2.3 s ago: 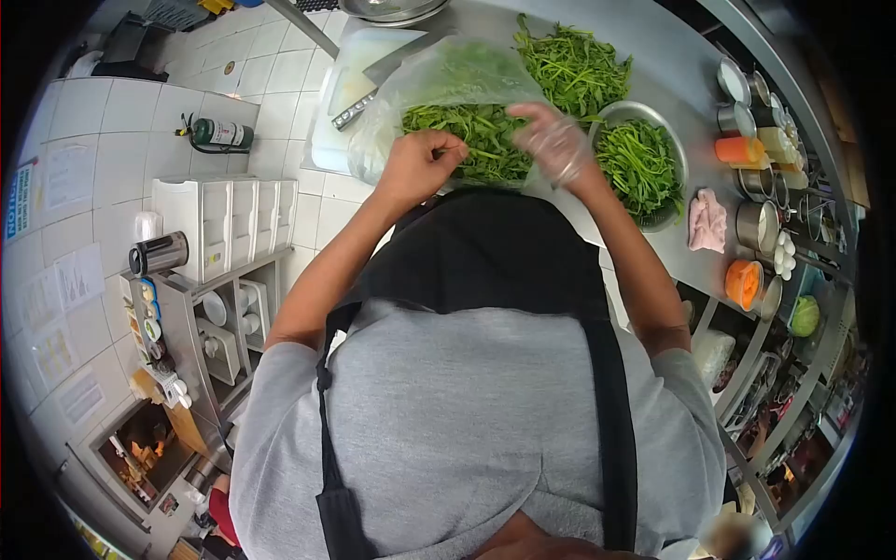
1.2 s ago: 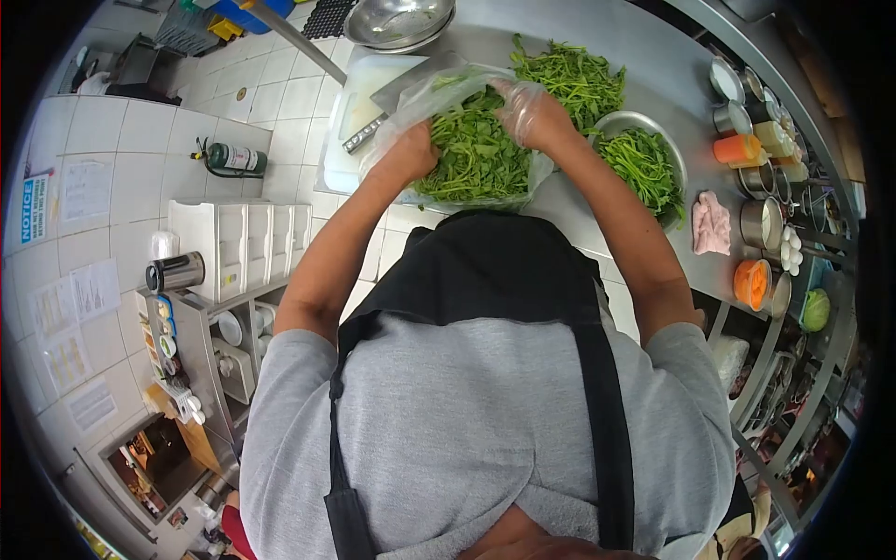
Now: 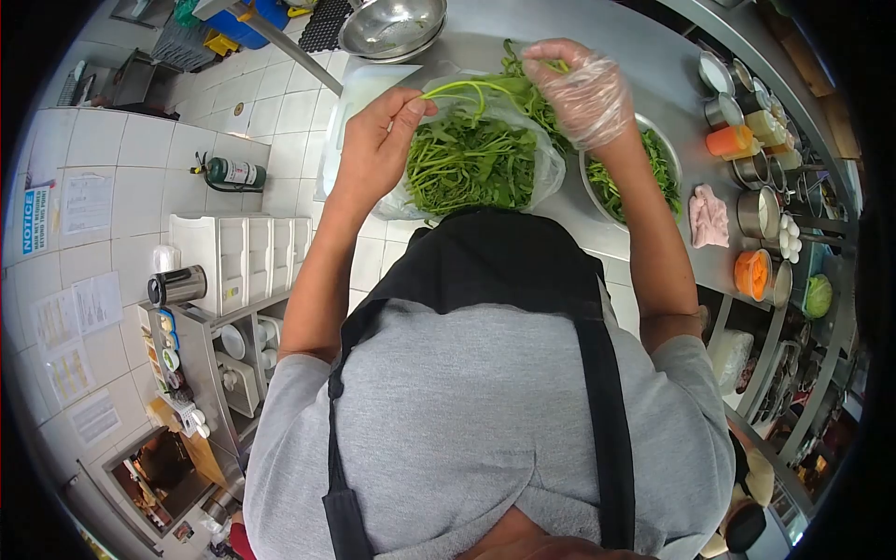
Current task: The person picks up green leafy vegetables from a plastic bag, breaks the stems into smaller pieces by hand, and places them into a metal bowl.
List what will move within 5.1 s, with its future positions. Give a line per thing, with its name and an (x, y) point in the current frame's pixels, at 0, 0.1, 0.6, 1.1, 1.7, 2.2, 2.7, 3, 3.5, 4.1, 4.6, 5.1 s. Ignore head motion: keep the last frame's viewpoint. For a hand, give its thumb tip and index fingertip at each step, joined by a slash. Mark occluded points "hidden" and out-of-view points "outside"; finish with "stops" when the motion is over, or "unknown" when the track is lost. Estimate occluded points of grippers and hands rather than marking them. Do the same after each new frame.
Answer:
bunch of leafy green stems: (497, 90) (499, 89) (483, 101) (501, 93) (489, 101) (531, 126) (630, 166) hidden hidden hidden hidden hidden
bunch of leafy green stems: hidden hidden hidden hidden hidden hidden hidden hidden hidden (467, 142) (486, 134) (436, 106)
left hand: (419, 101)/(428, 106) (425, 98)/(434, 103) (436, 110)/(441, 102) (457, 111)/(466, 108) (434, 113)/(458, 105) (477, 113)/(478, 111) (459, 81)/(469, 88) (464, 99)/(473, 101) (432, 165)/(430, 155) (422, 160)/(416, 153) (439, 133)/(441, 139) (385, 124)/(393, 133)
right hand: (526, 66)/(528, 54) (532, 59)/(534, 46) (513, 117)/(509, 100) (523, 109)/(525, 100) (516, 137)/(506, 113) (548, 85)/(545, 86) (677, 121)/(673, 129) (566, 155)/(563, 148) (515, 163)/(513, 155) (509, 128)/(503, 115) (518, 90)/(514, 87) (531, 109)/(537, 103)

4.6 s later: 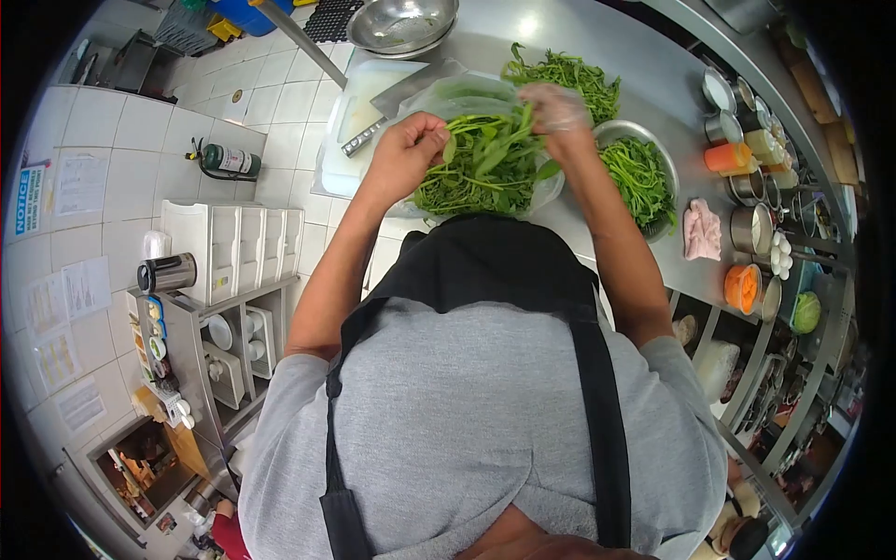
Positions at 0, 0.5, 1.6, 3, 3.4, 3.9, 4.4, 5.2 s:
bunch of leafy green stems: (493, 137) (447, 106) (498, 115) (494, 132) (504, 120) (512, 127) (429, 76) (560, 166)
left hand: (447, 133)/(448, 139) (394, 121)/(401, 130) (465, 100)/(467, 115) (471, 153)/(473, 144) (473, 138)/(477, 141) (478, 134)/(484, 137) (390, 99)/(408, 100) (534, 165)/(529, 152)
right hand: (528, 95)/(523, 93) (541, 117)/(546, 111) (512, 88)/(510, 82) (505, 131)/(508, 135) (526, 135)/(531, 117) (536, 136)/(532, 119) (511, 151)/(509, 128) (583, 137)/(579, 129)

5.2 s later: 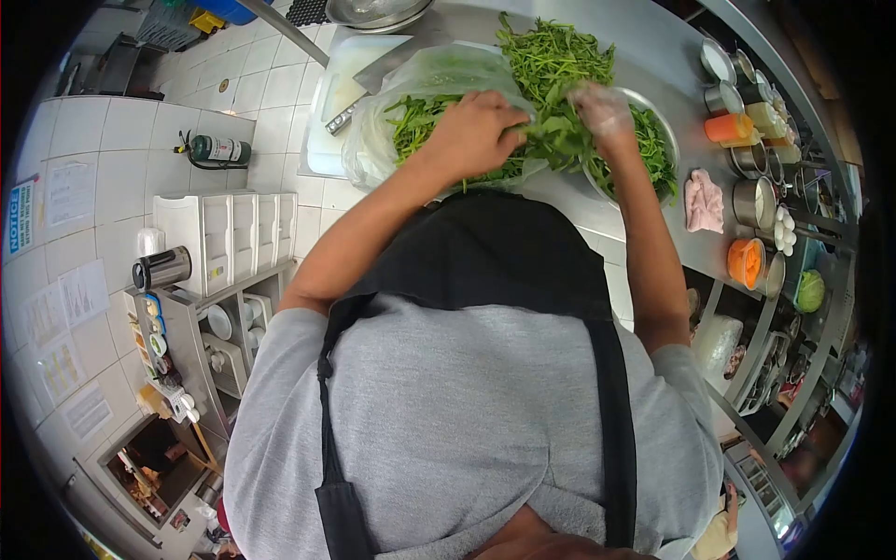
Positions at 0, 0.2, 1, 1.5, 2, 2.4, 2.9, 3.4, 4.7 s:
bunch of leafy green stems: (553, 133) (577, 139) (559, 133) (496, 119) (614, 133) hidden hidden hidden hidden
bunch of leafy green stems: hidden hidden hidden hidden hidden hidden (455, 118) (451, 119) (450, 90)
left hand: (523, 132)/(518, 118) (469, 138)/(448, 136) (420, 114)/(410, 108) (454, 111)/(459, 103) (501, 149)/(500, 129) (406, 95)/(394, 94) (420, 142)/(404, 128) (432, 148)/(428, 136) (431, 107)/(429, 135)
right hand: (576, 103)/(572, 95) (592, 108)/(583, 103) (557, 95)/(556, 84) (512, 122)/(507, 105) (636, 108)/(632, 103) (475, 128)/(474, 110) (482, 94)/(485, 73) (461, 131)/(464, 110) (475, 104)/(467, 78)

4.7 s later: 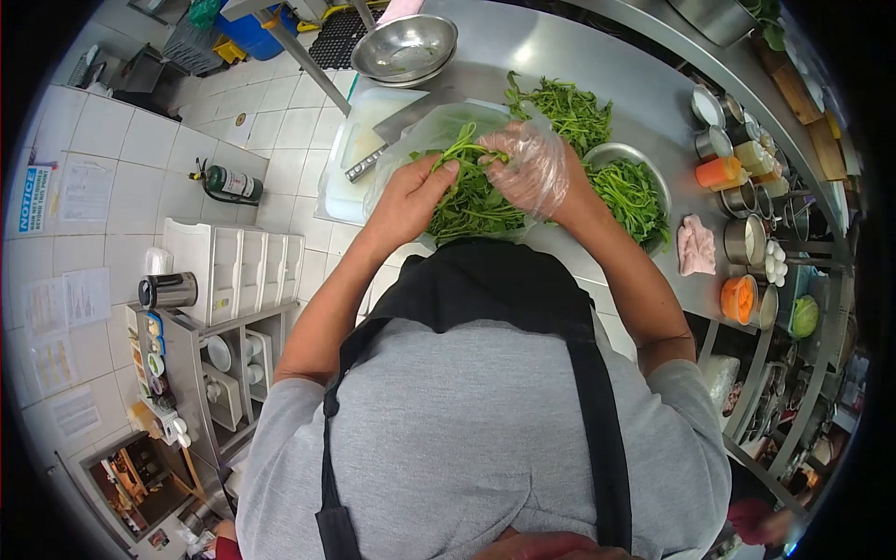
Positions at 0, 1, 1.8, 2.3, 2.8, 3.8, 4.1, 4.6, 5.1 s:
bunch of leafy green stems: (469, 150) (468, 150) (471, 182) (452, 194) (546, 187) (499, 156) (594, 163) (598, 179) (514, 215)
left hand: (452, 164)/(448, 189) (461, 147)/(460, 187) (420, 202)/(413, 198) (430, 213)/(421, 210) (407, 172)/(402, 172) (477, 144)/(464, 146) (483, 191)/(483, 181) (441, 146)/(448, 136) (437, 198)/(443, 194)
right hand: (491, 163)/(484, 139) (478, 153)/(476, 136) (498, 174)/(490, 152) (481, 193)/(479, 183) (536, 152)/(538, 153) (521, 125)/(518, 116) (607, 133)/(603, 121) (631, 139)/(617, 129) (522, 217)/(517, 203)

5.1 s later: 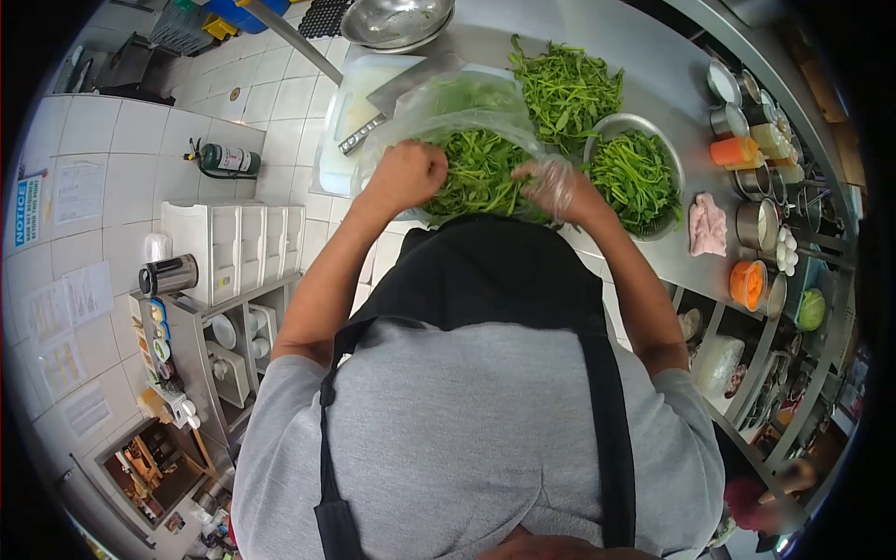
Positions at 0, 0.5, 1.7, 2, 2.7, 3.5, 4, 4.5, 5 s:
bunch of leafy green stems: (518, 189) (517, 173) (479, 133) (528, 145) (564, 150) (729, 198) hidden hidden hidden
left hand: (434, 171)/(441, 167) (439, 150)/(439, 141) (463, 129)/(466, 118) (505, 110)/(507, 101) (535, 120)/(540, 112) (475, 162)/(481, 149) (436, 154)/(439, 149) (424, 165)/(431, 155) (429, 171)/(430, 152)
right hand: (527, 192)/(521, 175) (527, 164)/(525, 147) (491, 134)/(486, 113) (521, 111)/(517, 108) (579, 103)/(573, 102) (747, 146)/(744, 147) (623, 142)/(632, 149) (601, 130)/(609, 113) (478, 156)/(473, 146)

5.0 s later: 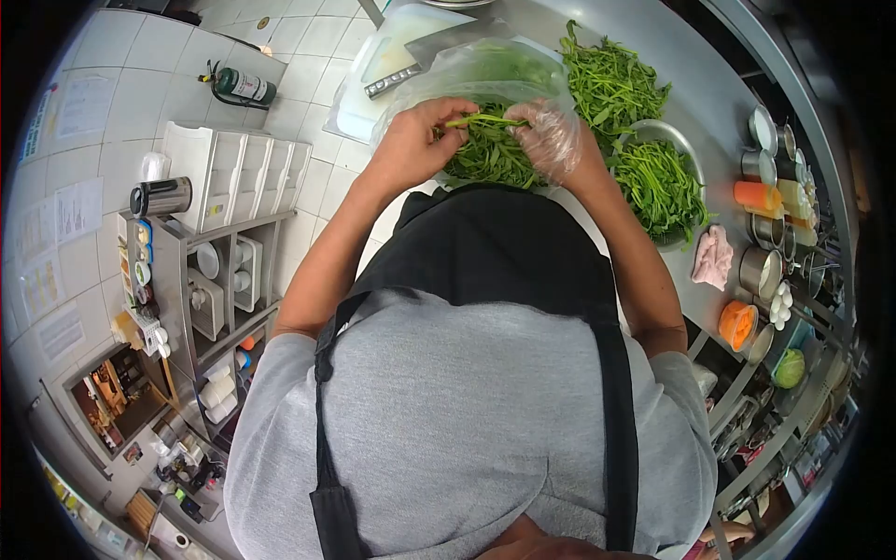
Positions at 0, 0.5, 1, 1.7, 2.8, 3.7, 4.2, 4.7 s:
bunch of leafy green stems: (487, 122) (490, 105) (505, 89) (546, 101) (575, 119) (616, 195) (620, 247) (622, 234)
left hand: (461, 132)/(466, 112) (449, 77)/(461, 82) (458, 63)/(466, 75) (527, 82)/(528, 71) (539, 111)/(544, 106) (611, 199)/(615, 193) (627, 252)/(642, 253) (615, 235)/(624, 229)
right hand: (515, 129)/(512, 117) (545, 144)/(541, 113) (535, 83)/(533, 65) (553, 115)/(554, 81) (688, 198)/(689, 185) (602, 209)/(609, 198) (590, 254)/(598, 239) (604, 265)/(597, 232)

